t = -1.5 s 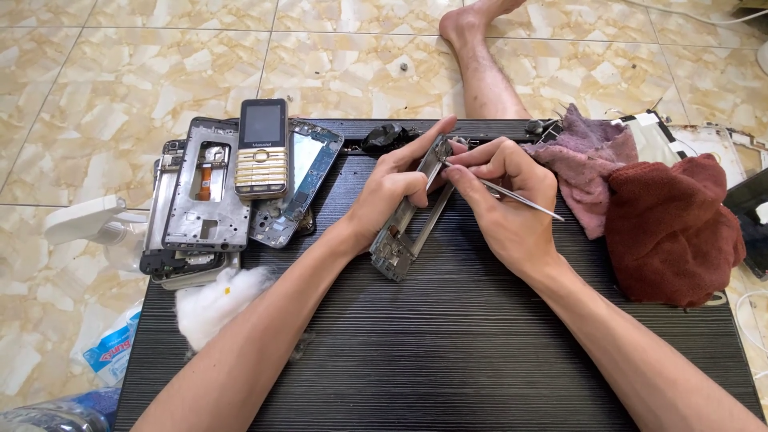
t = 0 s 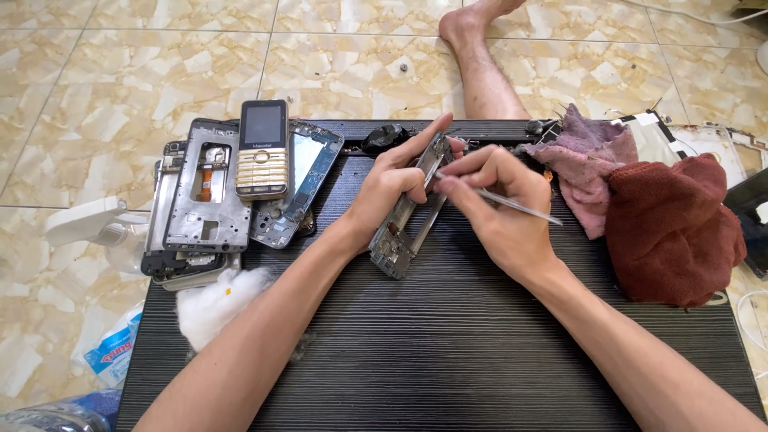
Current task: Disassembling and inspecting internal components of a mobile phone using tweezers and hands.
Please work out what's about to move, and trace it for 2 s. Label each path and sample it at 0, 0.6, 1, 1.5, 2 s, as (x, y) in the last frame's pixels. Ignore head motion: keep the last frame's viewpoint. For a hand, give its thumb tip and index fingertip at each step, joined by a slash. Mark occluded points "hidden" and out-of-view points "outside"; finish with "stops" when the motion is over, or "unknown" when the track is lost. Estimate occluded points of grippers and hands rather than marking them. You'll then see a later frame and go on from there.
left hand: (418, 195)/(451, 113) (415, 190)/(446, 109) (413, 191)/(447, 110) (414, 188)/(442, 109) (412, 210)/(439, 112)
right hand: (437, 179)/(463, 191) (454, 172)/(471, 179) (438, 186)/(457, 195) (438, 179)/(457, 188) (431, 189)/(454, 196)

